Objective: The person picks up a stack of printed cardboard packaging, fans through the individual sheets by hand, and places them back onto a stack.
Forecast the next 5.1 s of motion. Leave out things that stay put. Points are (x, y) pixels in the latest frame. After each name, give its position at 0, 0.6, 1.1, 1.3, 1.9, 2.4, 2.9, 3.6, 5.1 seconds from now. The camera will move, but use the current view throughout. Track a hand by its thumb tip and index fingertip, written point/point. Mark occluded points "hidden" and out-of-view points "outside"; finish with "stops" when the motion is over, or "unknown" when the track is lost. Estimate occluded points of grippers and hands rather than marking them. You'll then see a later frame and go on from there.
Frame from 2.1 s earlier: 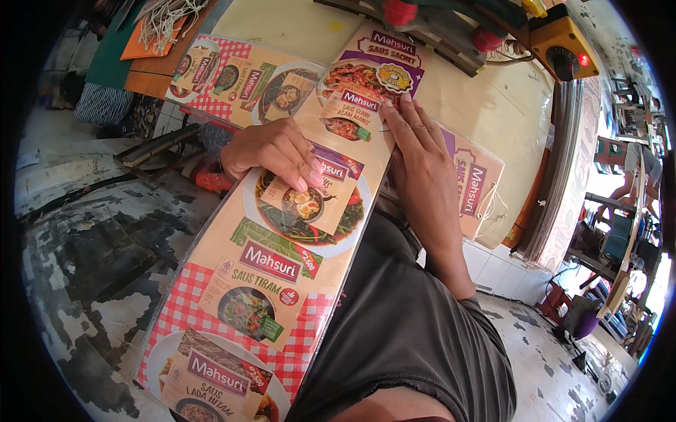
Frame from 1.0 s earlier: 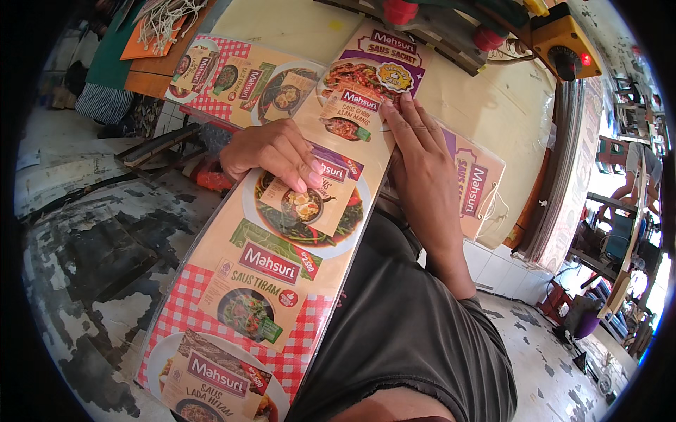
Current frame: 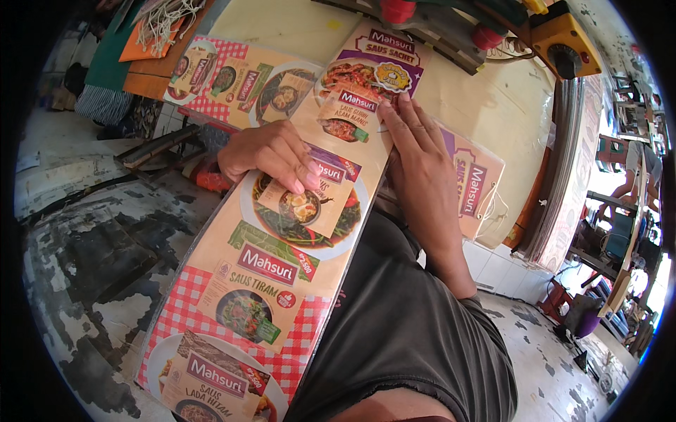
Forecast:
long printed Mahsuri display card: (296, 217) (282, 194) (216, 138) (206, 135) (231, 140) (234, 143) (232, 149) (228, 162) (249, 173)
left hand: (284, 204)/(298, 185) (273, 193)/(272, 177) (123, 132)/(138, 151) (110, 128)/(127, 144) (114, 118)/(130, 124) (110, 126)/(124, 131) (110, 137)/(127, 145) (110, 166)/(122, 160) (152, 116)/(158, 118)
right hand: (397, 141)/(390, 105) (388, 152)/(415, 96) (394, 146)/(406, 115) (411, 153)/(408, 137) (429, 142)/(436, 131) (439, 138)/(442, 132) (441, 135)/(445, 135) (488, 145)/(498, 153) (516, 273)/(500, 208)

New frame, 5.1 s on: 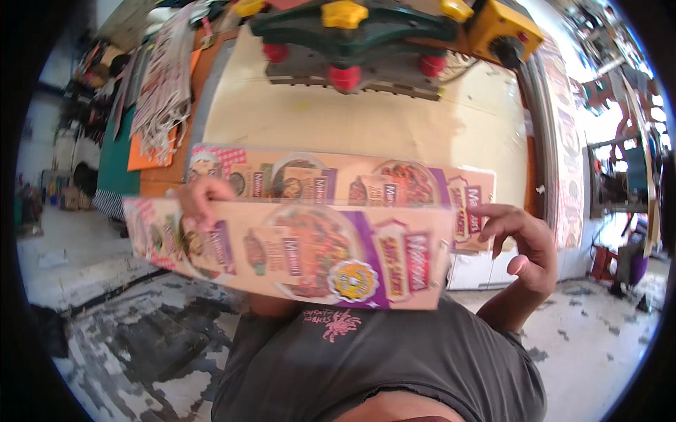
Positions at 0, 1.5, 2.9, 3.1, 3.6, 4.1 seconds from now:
long printed Mahsuri display card: (277, 251) (334, 189) (355, 188) (353, 186) (355, 176) (354, 176)
stack of printed cardboard display cards: (340, 181) (334, 201) (352, 197) (351, 194) (354, 188) (354, 186)
left hand: (182, 220)/(187, 220) (207, 184)/(197, 175) (200, 179)/(193, 176) (201, 178)/(192, 175) (200, 170)/(199, 172) (198, 161)/(204, 163)
right hand: (512, 274)/(488, 222) (514, 177)/(509, 172) (491, 207)/(479, 194) (482, 203)/(474, 183) (508, 195)/(504, 171) (507, 196)/(517, 161)

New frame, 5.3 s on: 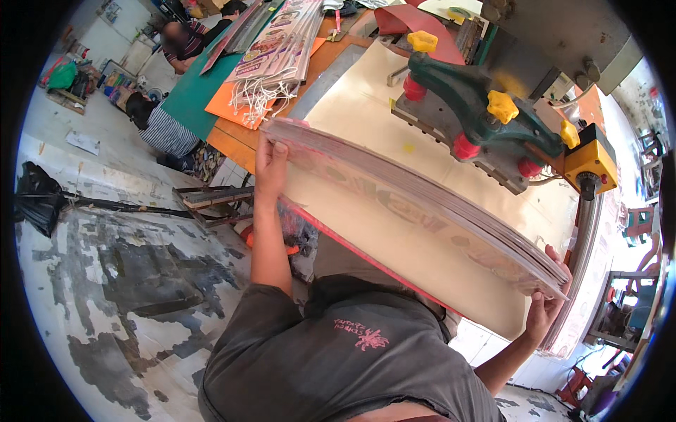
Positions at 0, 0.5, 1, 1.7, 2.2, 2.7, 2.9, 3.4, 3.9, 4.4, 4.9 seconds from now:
stack of printed cardboard display cards: (420, 190) (422, 213) (446, 210) (455, 222) (450, 214) (442, 210) (442, 210) (417, 208) (415, 206) (439, 209) (440, 209)
left hand: (281, 144)/(290, 120) (248, 148)/(285, 123) (236, 129)/(268, 117) (233, 133)/(269, 121) (236, 132)/(259, 118) (238, 135)/(269, 122) stops
right hand: (537, 294)/(557, 258) (525, 306)/(558, 253) (510, 283)/(539, 261) (542, 305)/(560, 246) (555, 264)/(567, 255) (532, 244)/(537, 241) (538, 242)/(543, 241) (590, 253)/(591, 249) (516, 278)/(524, 262) (517, 235)/(522, 232) (517, 232)/(526, 231)

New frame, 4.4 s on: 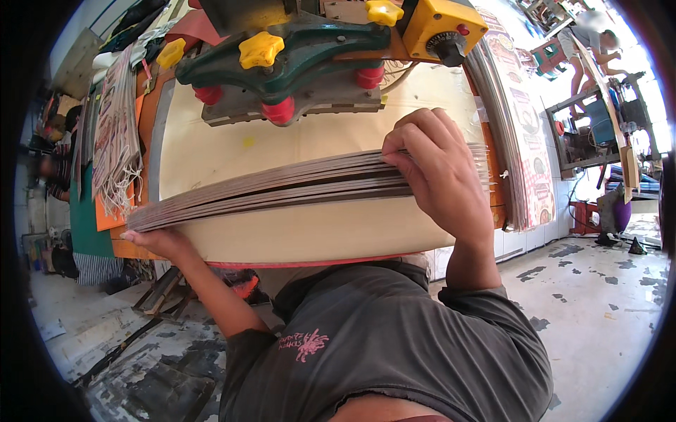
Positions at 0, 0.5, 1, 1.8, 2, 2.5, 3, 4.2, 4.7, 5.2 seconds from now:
right hand: (394, 155)/(398, 149) (393, 153)/(401, 145) (422, 137)/(424, 133) (396, 163)/(401, 140) (365, 201)/(371, 131) (376, 195)/(369, 125) (381, 188)/(375, 146) (376, 195)/(368, 175) stops

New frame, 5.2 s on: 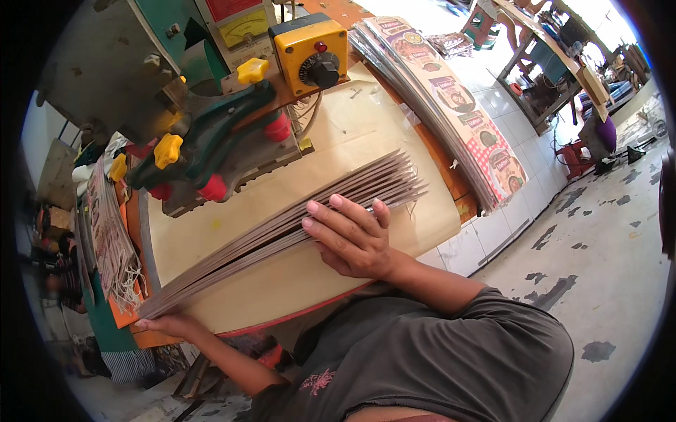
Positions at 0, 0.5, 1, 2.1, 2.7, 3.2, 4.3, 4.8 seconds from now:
long printed Mahsuri display card: hidden hidden hidden hidden hidden hidden (298, 254) (298, 270)
right hand: (330, 236)/(309, 219) (329, 234)/(310, 216) (330, 235)/(309, 216) (337, 242)/(313, 230) (374, 220)/(388, 200) (370, 205)/(385, 194) (414, 214)/(421, 196) (473, 193)/(466, 181)

